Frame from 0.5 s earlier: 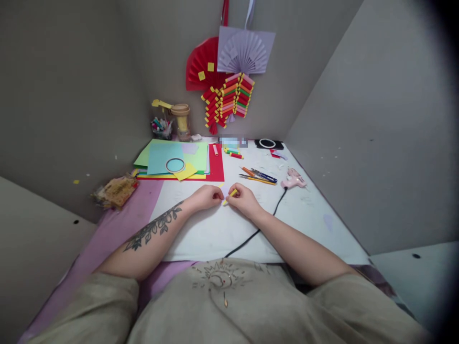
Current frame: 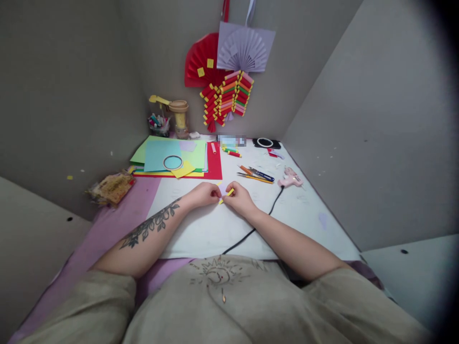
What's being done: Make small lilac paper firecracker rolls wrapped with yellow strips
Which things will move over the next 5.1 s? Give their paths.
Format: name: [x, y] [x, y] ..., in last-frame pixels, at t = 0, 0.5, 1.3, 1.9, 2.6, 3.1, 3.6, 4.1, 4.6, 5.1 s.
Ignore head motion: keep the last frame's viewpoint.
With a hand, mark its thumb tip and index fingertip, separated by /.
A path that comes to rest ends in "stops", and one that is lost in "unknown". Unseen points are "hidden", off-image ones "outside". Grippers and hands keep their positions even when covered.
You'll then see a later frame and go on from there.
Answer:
small lilac paper piece: [222, 198] [222, 198] [221, 198] [222, 198] [226, 194] [225, 193] [221, 192] [221, 192] [222, 181] [215, 180]
yellow paper strip: hidden hidden hidden hidden hidden hidden hidden [212, 186] [215, 177] [207, 174]
yellow paper strip: [227, 195] [228, 195] [227, 194] [228, 195] [227, 197] [227, 196] [226, 198] [228, 195] [229, 187] [223, 184]
left hand: [216, 199]/[221, 199] [216, 201]/[221, 199] [217, 199]/[220, 198] [218, 200]/[220, 199] [217, 201]/[220, 199] [217, 201]/[220, 199] [216, 193]/[213, 189] [216, 195]/[213, 183] [218, 183]/[214, 175] [218, 183]/[217, 177]
right hand: [225, 198]/[228, 192] [227, 198]/[228, 193] [227, 198]/[227, 193] [226, 197]/[227, 193] [234, 192]/[233, 189] [234, 193]/[233, 189] [228, 191]/[231, 186] [236, 187]/[234, 182] [230, 184]/[231, 184] [263, 173]/[262, 170]

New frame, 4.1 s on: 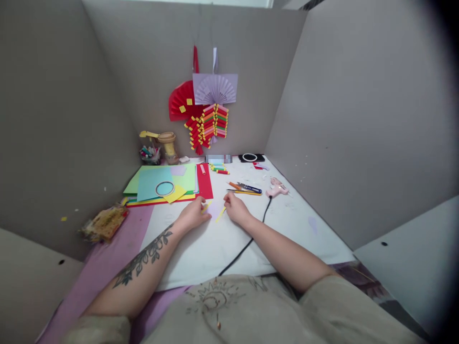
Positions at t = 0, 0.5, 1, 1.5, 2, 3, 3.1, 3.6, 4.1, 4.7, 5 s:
small lilac paper piece: [214, 211] [213, 201] [206, 200] [201, 197] [199, 198] [203, 200] [203, 199] [215, 204] [198, 187] stops
yellow paper strip: [205, 206] [206, 198] [198, 196] [193, 192] [191, 192] [194, 194] [194, 194] [212, 195] [194, 179] stops
yellow paper strip: [221, 214] [220, 206] [213, 204] [208, 201] [206, 202] [209, 204] [209, 203] [219, 212] [204, 193] stops
black thread snips: [250, 188] [250, 188] [245, 186] [239, 176] [218, 196] [219, 198] [220, 193] [228, 189] [218, 200] stops
left hand: [209, 215]/[206, 204] [210, 203]/[206, 196] [209, 204]/[208, 197] [204, 199]/[201, 194] [200, 200]/[198, 193] [203, 203]/[202, 195] [204, 202]/[203, 196] [214, 211]/[215, 211] [201, 194]/[198, 194] [203, 195]/[202, 194] [204, 196]/[202, 194]
right hand: [228, 204]/[225, 200] [221, 203]/[222, 202] [252, 187]/[251, 184] [241, 181]/[243, 182] [221, 196]/[221, 205] [220, 194]/[218, 202] [221, 192]/[218, 199] [220, 193]/[224, 195] [218, 196]/[214, 202] stops

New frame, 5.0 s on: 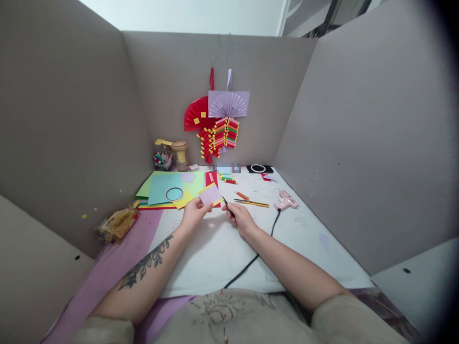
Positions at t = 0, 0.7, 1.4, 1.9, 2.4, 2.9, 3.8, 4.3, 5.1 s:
small lilac paper piece: [210, 196] [213, 209] [209, 213] [208, 210] [208, 204] [210, 202] [211, 200] [210, 199] [214, 199]
black thread snips: [229, 207] [244, 203] [259, 199] stops
short orange rod: [242, 196] [242, 196] [242, 196] [228, 203] [211, 211] [210, 212] [216, 207] [215, 207] [216, 203]
left hand: [213, 204]/[211, 202] [216, 210]/[214, 210] [211, 211]/[207, 200] [207, 204]/[206, 201] [204, 200]/[203, 195] [207, 198]/[206, 193] [216, 210]/[217, 204] [214, 207]/[214, 205] [215, 208]/[215, 201]
right hand: [228, 203]/[224, 210] [249, 193]/[249, 188] [222, 213]/[221, 208] [237, 193]/[235, 190] [219, 203]/[220, 202] [219, 207]/[221, 207] [222, 204]/[224, 204] [224, 203]/[223, 200] [225, 202]/[224, 200]

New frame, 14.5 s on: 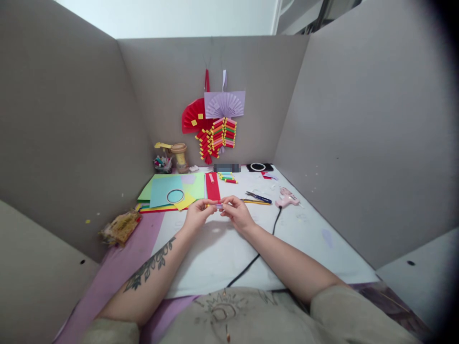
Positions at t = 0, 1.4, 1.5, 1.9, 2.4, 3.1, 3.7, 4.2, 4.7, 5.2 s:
small lilac paper piece: [218, 205] [214, 216] [213, 217] [210, 203] [209, 202] [217, 205] [217, 206] [217, 208] [214, 205] [214, 206]
yellow paper strip: [209, 205] [211, 225] [211, 226] [214, 211] [211, 200] hidden hidden hidden hidden hidden
yellow paper strip: hidden [215, 207] [215, 209] [206, 195] hidden hidden hidden hidden hidden hidden
short orange rod: hidden [210, 227] [210, 230] [218, 210] [225, 202] [235, 197] stops
left hand: [215, 207]/[215, 203] [219, 216]/[219, 214] [219, 216]/[219, 214] [210, 200]/[210, 197] [210, 206]/[211, 200] [214, 207]/[213, 204] [215, 211]/[217, 206] [217, 211]/[218, 207] [214, 208]/[215, 204] [213, 211]/[213, 207]
right hand: [223, 206]/[224, 205] [227, 208]/[216, 206] [226, 208]/[216, 206] [214, 216]/[215, 206] [220, 206]/[223, 200] stops

